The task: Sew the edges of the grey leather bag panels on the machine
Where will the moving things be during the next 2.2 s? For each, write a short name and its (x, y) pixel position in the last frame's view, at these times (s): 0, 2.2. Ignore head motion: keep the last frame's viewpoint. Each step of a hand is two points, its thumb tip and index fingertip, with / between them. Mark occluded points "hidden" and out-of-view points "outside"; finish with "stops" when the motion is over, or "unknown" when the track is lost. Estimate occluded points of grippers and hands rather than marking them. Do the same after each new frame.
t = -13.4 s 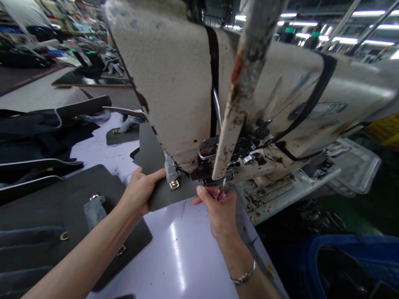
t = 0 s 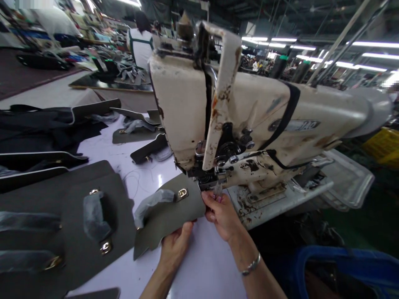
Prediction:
left hand: (190, 220)/(191, 223) (195, 213)/(196, 219)
right hand: (202, 194)/(204, 209) (196, 200)/(200, 197)

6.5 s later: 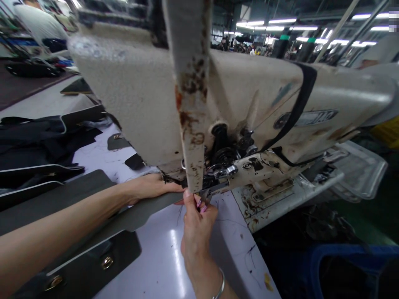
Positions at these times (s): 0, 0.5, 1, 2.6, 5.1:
grey leather bag flap with wrapped handle: (128, 218) (136, 229) (154, 242) (196, 245) (191, 220)
pink thread snips: (203, 203) (202, 202) (208, 201) (220, 201) (218, 192)
right hand: (189, 190)/(181, 205) (189, 190)/(182, 204) (188, 192)/(185, 203) (194, 205)/(192, 211) (199, 190)/(201, 201)

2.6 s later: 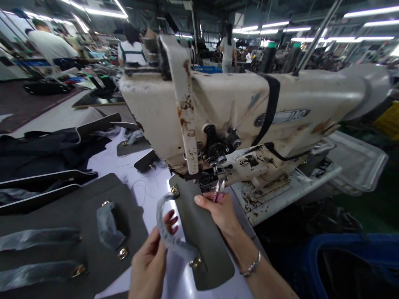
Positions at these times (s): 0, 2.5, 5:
grey leather bag flap with wrapped handle: (199, 233) (194, 211) (176, 201)
pink thread snips: (219, 194) (218, 186) (213, 187)
left hand: (178, 229)/(175, 216) (195, 186)/(196, 185) unknown
right hand: (196, 197)/(195, 204) (200, 185)/(203, 195) (195, 187)/(194, 197)

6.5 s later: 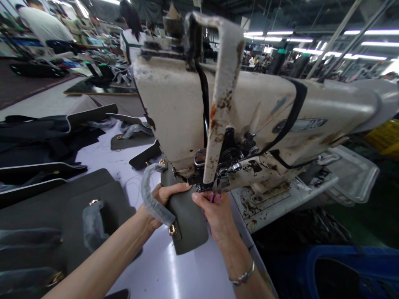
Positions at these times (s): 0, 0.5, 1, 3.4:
grey leather bag flap with wrapped handle: (184, 208) (186, 208) (187, 207) (183, 194)
pink thread snips: (215, 195) (216, 195) (216, 194) (222, 189)
right hand: (193, 196)/(197, 202) (194, 193)/(198, 196) (195, 192)/(199, 195) (202, 192)/(206, 199)

